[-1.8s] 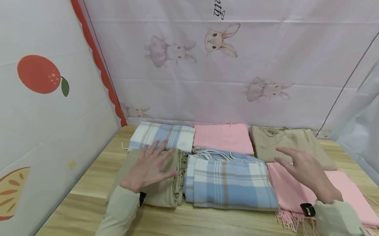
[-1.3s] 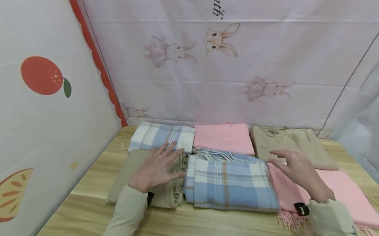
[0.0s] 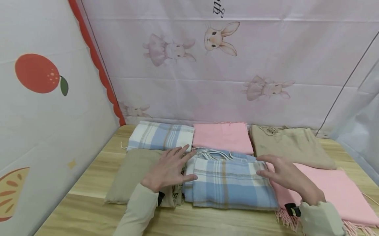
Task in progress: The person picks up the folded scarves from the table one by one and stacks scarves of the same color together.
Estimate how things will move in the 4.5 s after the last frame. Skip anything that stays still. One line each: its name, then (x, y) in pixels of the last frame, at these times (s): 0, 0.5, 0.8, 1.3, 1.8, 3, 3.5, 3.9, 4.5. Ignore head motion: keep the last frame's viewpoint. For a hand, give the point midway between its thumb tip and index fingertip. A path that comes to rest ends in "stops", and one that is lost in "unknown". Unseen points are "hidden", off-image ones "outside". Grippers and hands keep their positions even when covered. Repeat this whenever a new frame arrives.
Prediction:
left hand: (194, 163) (199, 169) (200, 172) (201, 176) (205, 178) (191, 164) (182, 158) (178, 156) (172, 149)
right hand: (253, 165) (248, 174) (247, 173) (247, 175) (252, 177) (227, 156) (216, 145) (209, 143) (201, 137)

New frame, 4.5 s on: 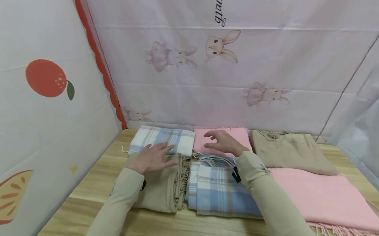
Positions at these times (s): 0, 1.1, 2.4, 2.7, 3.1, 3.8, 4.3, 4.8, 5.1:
left hand: (174, 153) (167, 147) (160, 142) (156, 139) (153, 137) (150, 136) (150, 140) (150, 139) (149, 135)
right hand: (202, 141) (189, 141) (183, 137) (182, 138) (183, 137) (181, 139) (180, 143) (180, 142) (182, 138)

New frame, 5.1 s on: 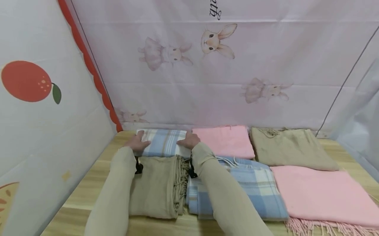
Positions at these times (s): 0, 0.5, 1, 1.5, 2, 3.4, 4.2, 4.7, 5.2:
white and light blue plaid folded scarf: (162, 143) (162, 143) (162, 143) (163, 142) (163, 141) (165, 133) (171, 130) (176, 131) (184, 130)
left hand: (145, 136) (143, 136) (143, 137) (144, 135) (144, 133) (143, 125) (148, 121) (154, 121) (161, 119)
right hand: (180, 139) (181, 137) (180, 137) (178, 136) (176, 135) (178, 125) (185, 121) (191, 122) (199, 121)

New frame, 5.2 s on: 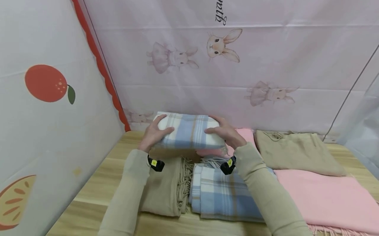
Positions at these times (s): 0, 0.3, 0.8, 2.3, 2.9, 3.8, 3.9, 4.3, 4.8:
white and light blue plaid folded scarf: (189, 131) (192, 131) (195, 130) (208, 135) (212, 137) (218, 140) (219, 141) (223, 144) (227, 146)
left hand: (167, 120) (170, 119) (173, 120) (182, 122) (185, 125) (191, 127) (192, 127) (195, 130) (199, 133)
right hand: (204, 122) (207, 122) (210, 121) (223, 125) (227, 127) (235, 128) (236, 129) (240, 131) (246, 133)

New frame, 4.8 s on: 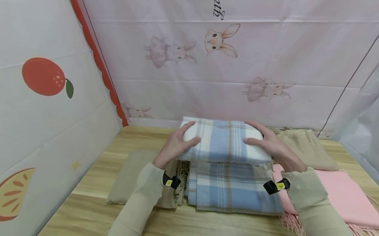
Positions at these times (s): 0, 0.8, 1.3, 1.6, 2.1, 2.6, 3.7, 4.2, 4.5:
white and light blue plaid folded scarf: (223, 142) (227, 147) (231, 152) (232, 157) (233, 161) (235, 164) (235, 170) (233, 174) (232, 174)
left hand: (196, 129) (199, 135) (201, 138) (202, 143) (203, 148) (204, 152) (205, 157) (203, 163) (204, 164)
right hand: (242, 129) (247, 135) (252, 139) (254, 144) (255, 148) (256, 150) (255, 156) (255, 164) (251, 166)

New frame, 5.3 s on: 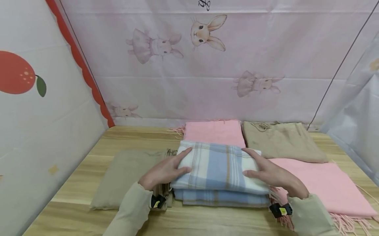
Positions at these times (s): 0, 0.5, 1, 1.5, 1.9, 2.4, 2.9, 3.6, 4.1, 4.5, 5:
left hand: (189, 157) (189, 157) (178, 155) (164, 158) (157, 160) (150, 164) (144, 170) (135, 167) (131, 167) (131, 169) (130, 174)
right hand: (239, 159) (239, 159) (244, 148) (224, 142) (207, 145) (194, 149) (183, 152) (164, 158) (154, 162) (152, 165) (152, 175)

